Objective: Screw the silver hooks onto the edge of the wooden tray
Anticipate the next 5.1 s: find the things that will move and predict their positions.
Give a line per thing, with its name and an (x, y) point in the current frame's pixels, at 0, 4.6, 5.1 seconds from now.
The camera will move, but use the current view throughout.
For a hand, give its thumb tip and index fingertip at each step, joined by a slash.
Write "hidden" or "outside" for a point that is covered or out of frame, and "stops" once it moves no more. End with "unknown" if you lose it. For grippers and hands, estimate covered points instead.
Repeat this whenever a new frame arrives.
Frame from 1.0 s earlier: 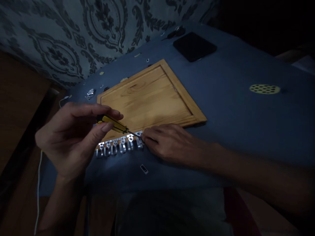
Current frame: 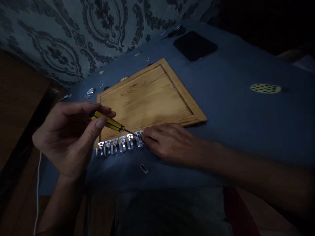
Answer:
left hand: (109, 116)/(97, 104) (110, 126)/(95, 110) (110, 124)/(98, 111)

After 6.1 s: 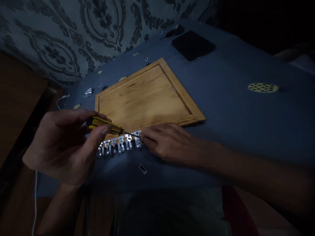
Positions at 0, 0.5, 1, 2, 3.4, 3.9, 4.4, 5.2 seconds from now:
yellow and black screwdriver: (112, 128) (113, 129) (113, 131) (115, 126) (112, 126) (112, 126) (114, 124) (134, 131)

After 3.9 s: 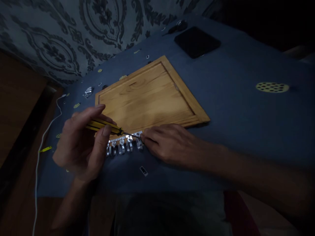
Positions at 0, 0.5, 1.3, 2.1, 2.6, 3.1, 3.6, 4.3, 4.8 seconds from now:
yellow and black screwdriver: (112, 128) (113, 126) (135, 136) (123, 133) (116, 135) (120, 133) (127, 134) (127, 132) (115, 128)
left hand: (105, 124)/(99, 105) (101, 113)/(109, 107) (114, 81)/(134, 116) (85, 82)/(105, 115) unknown

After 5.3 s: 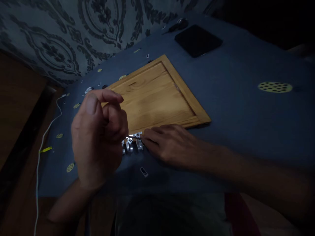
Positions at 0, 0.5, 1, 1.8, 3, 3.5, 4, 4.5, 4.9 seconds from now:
yellow and black screwdriver: (130, 136) (132, 137) (135, 138) (109, 128) (81, 142) (69, 136) (64, 132) (65, 134) (83, 133)
left hand: (110, 84)/(126, 105) (117, 88)/(132, 107) (128, 93)/(136, 109) unknown

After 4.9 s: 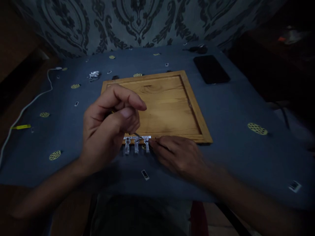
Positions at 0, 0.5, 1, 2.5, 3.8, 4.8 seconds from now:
yellow and black screwdriver: (135, 134) (146, 136) (150, 136) (160, 145) (158, 145) (156, 141)
left hand: (138, 106)/(152, 108) (158, 106)/(160, 113) (164, 108)/(171, 111) (195, 90)/(197, 103) (183, 81)/(185, 105) (195, 88)/(183, 106)

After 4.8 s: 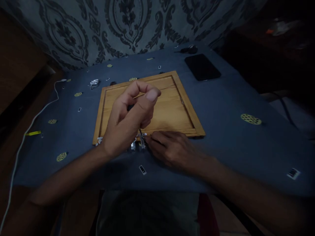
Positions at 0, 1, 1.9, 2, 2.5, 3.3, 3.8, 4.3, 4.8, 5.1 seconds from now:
yellow and black screwdriver: (140, 130) (138, 109) hidden hidden hidden (140, 134) (140, 133) (141, 132) (134, 126) (130, 125)
left hand: (163, 85)/(158, 100) (174, 88)/(169, 105) (157, 90)/(157, 105) (158, 91)/(157, 106) (162, 99)/(159, 110) (160, 86)/(157, 96) (173, 92)/(170, 103) (164, 103)/(175, 104) (158, 73)/(151, 98) (143, 85)/(150, 103)

